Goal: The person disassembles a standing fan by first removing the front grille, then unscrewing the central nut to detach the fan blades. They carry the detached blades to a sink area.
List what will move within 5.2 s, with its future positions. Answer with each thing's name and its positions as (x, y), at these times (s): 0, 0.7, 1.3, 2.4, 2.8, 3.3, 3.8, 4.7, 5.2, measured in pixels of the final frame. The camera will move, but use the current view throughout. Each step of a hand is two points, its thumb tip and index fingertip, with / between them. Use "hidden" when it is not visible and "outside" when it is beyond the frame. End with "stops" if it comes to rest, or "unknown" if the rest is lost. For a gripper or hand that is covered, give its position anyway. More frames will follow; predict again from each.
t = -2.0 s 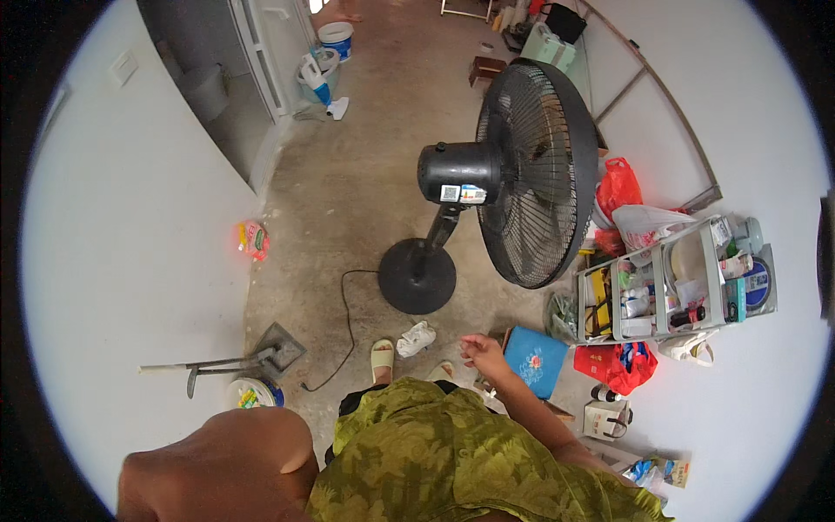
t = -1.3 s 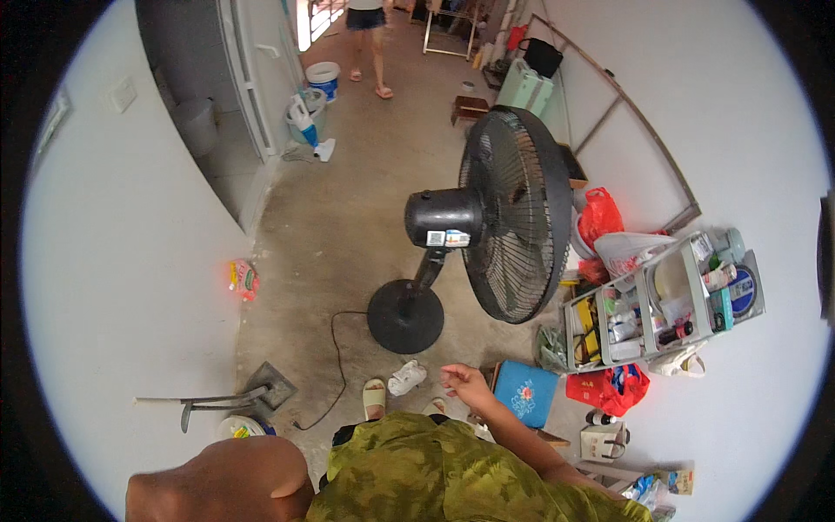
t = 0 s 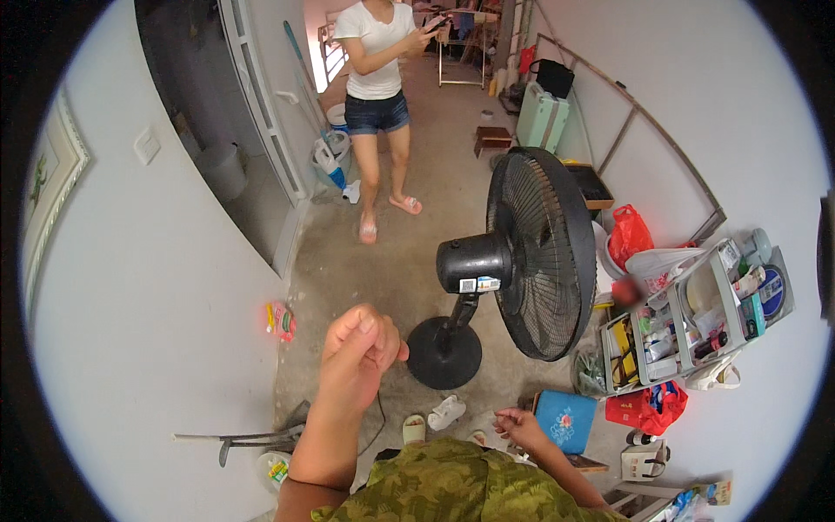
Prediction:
red-handled screwdriver: hidden (313, 225) (328, 292) (455, 382) (461, 393) (482, 393) (543, 413) (503, 446) (505, 447)
clear-handled screwdriver: hidden hidden (329, 306) (450, 392) (451, 397) (477, 402) (537, 420) (502, 454) (502, 453)
left hand: (368, 319)/(376, 344) (326, 222)/(287, 205) (281, 276)/(317, 245) (463, 355)/(480, 362) (450, 352)/(478, 368) (423, 342)/(454, 340) (495, 406)/(489, 391) (505, 452)/(512, 446) (507, 448)/(513, 445)
right hand: (499, 419)/(495, 414) (515, 426)/(512, 422) (500, 416)/(496, 416) (474, 398)/(456, 405) (476, 401)/(462, 409) (503, 399)/(490, 411) (553, 411)/(545, 420) (518, 452)/(508, 459) (520, 452)/(510, 459)

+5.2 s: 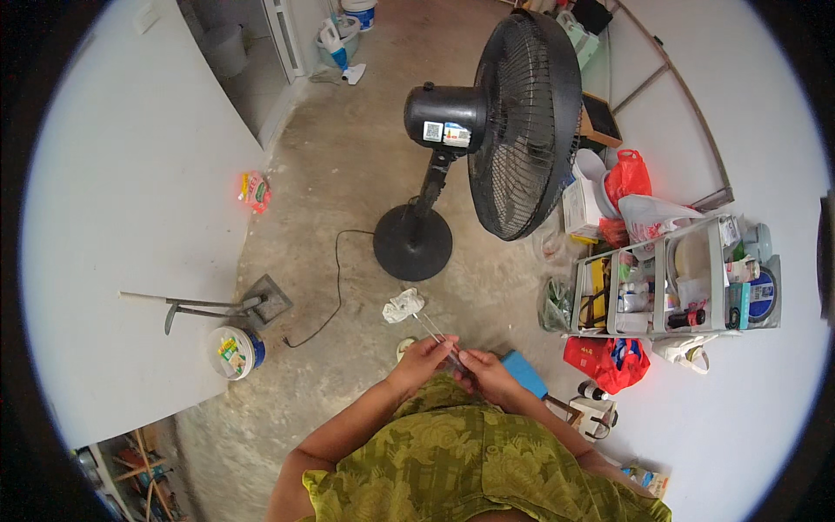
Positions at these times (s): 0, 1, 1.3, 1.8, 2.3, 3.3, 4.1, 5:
red-handled screwdriver: (447, 343) (467, 326) (479, 297) (434, 343) (417, 355) (454, 349) (432, 313) (416, 292)
clear-handled screwdriver: (442, 348) (413, 349) (427, 369) (462, 483) hidden hidden hidden hidden
left hand: (448, 343)/(456, 342) (403, 336)/(407, 332) (439, 366)/(423, 363) (458, 478)/(458, 482) (458, 499)/(455, 500) (441, 356)/(448, 351) (435, 313)/(437, 315) (419, 295)/(421, 297)
right hand: (462, 352)/(451, 358) (462, 318)/(460, 329) (480, 293)/(484, 302) (430, 339)/(436, 342) (422, 351)/(429, 354) (462, 349)/(460, 355) (509, 198)/(491, 198) (489, 178)/(485, 168)

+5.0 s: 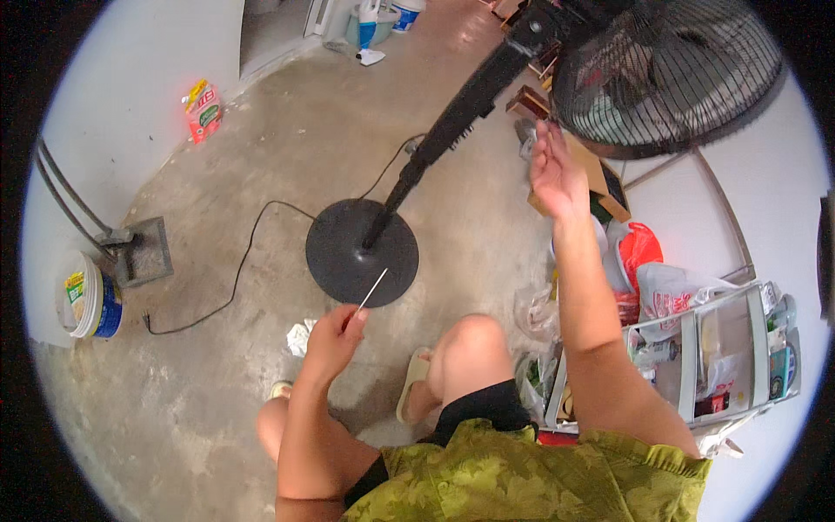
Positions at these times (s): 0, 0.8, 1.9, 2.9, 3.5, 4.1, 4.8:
black standing fan: (594, 39) (594, 39) (594, 39) (551, 15) (527, 19) (541, 35) (541, 35)
red-handled screwdriver: (360, 307) (377, 311) (373, 309) (354, 311) (348, 310) (355, 297) (467, 232)
left hand: (364, 312)/(364, 319) (380, 319)/(375, 325) (377, 316)/(373, 325) (357, 318)/(355, 327) (355, 316)/(352, 326) (356, 301)/(367, 309) (432, 295)/(438, 304)
right hand: (555, 140)/(550, 126) (547, 107)/(543, 102) (488, 160)/(490, 148) (432, 121)/(459, 109) (415, 119)/(475, 120) (418, 202)/(405, 205) (474, 241)/(453, 246)

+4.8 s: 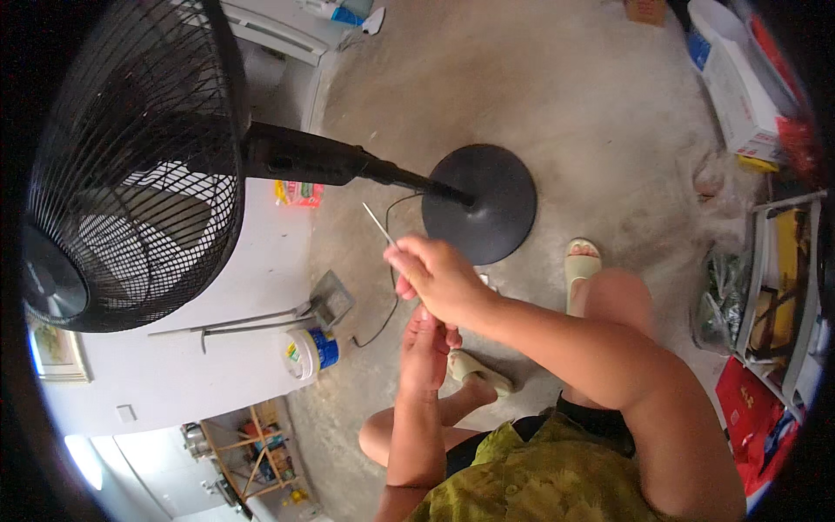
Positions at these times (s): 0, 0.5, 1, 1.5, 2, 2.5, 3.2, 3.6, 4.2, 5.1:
black standing fan: (183, 150) (183, 150) (183, 150) (183, 150) (183, 150) (183, 150) (178, 166) (141, 153) (161, 150) (157, 141)
red-handled screwdriver: (395, 245) (365, 191) (320, 195) (333, 192) (338, 194) (343, 192) (361, 186) (410, 153) (495, 157) (532, 186)
left hand: (419, 310)/(439, 310) (304, 285)/(314, 264) (248, 256)/(238, 223) (235, 234)/(231, 213) (229, 231)/(231, 211) (230, 229)/(232, 209) (237, 240)/(230, 217) (258, 236)/(250, 221) (279, 211)/(274, 206) (209, 286)/(199, 263)
right hand: (393, 262)/(393, 268) (375, 194)/(375, 184) (338, 190)/(333, 191) (347, 184)/(347, 195) (349, 185)/(350, 195) (354, 182)/(357, 194) (375, 173)/(376, 186) (419, 140)/(416, 148) (497, 145)/(495, 152) (533, 129)/(532, 159)

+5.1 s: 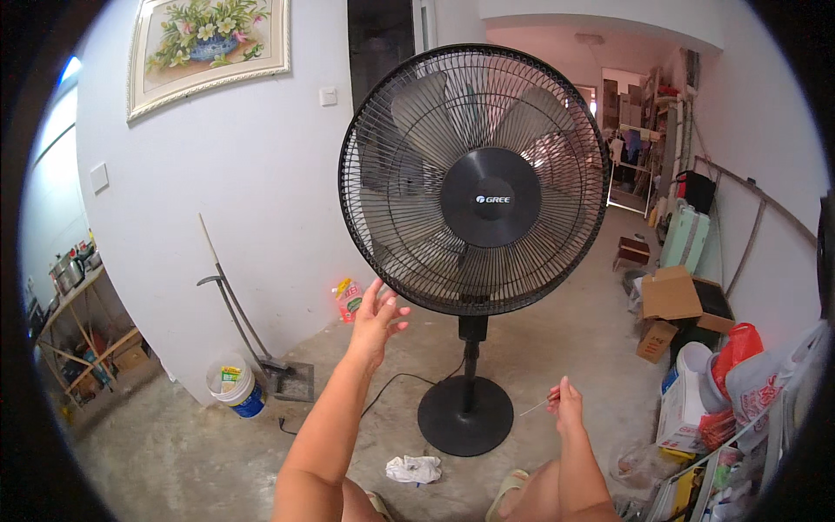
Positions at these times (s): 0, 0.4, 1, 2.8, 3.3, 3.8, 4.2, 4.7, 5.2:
red-handled screwdriver: (545, 403) (555, 407) (552, 411) (504, 346) (498, 349) (526, 400) (514, 417) (508, 400) (488, 383)
left hand: (392, 300)/(382, 280) (390, 290)/(384, 275) (388, 281)/(389, 269) unknown
right hand: (565, 377)/(553, 391) (566, 387)/(551, 400) (564, 388)/(552, 401) (501, 307)/(489, 295) (491, 303)/(482, 304) (533, 369)/(519, 385) (519, 419)/(518, 413) (525, 411)/(520, 413) (487, 405)/(490, 402)

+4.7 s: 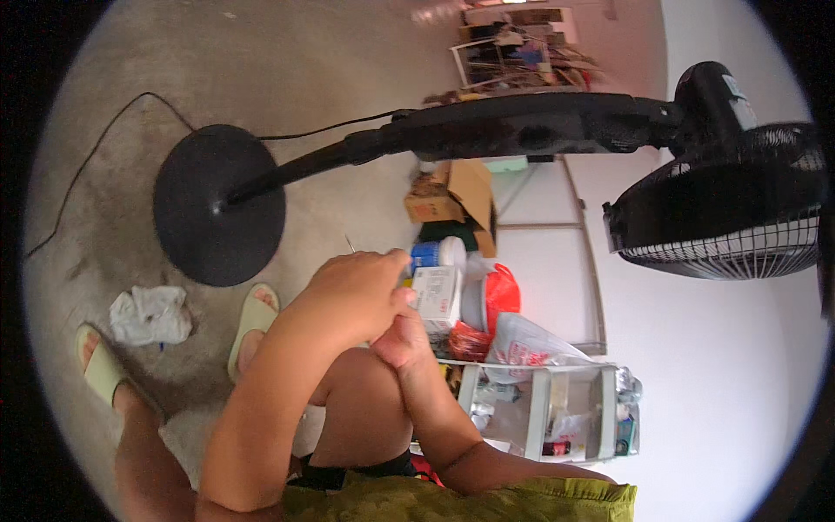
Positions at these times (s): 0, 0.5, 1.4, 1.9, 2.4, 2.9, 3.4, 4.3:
black standing fan: (659, 137) (659, 137) (659, 137) (659, 137) (659, 137) (659, 137) (659, 137) (629, 103)
red-handled screwdriver: (352, 248) (342, 213) (355, 218) (355, 218) (341, 229) (326, 257) (323, 268) (326, 269)
left hand: (402, 296)/(398, 266) (362, 249)/(360, 223) (364, 250)/(366, 227) (366, 253)/(366, 230) (391, 265)/(387, 257) (467, 266)/(436, 272) (561, 270)/(579, 179) (535, 201)/(545, 198)
right hand: (386, 288)/(369, 279) (342, 263)/(332, 247) (349, 265)/(333, 257) (348, 269)/(334, 259) (343, 271)/(321, 268) (339, 260)/(320, 252) (329, 272)/(313, 271) (334, 261)/(313, 256)

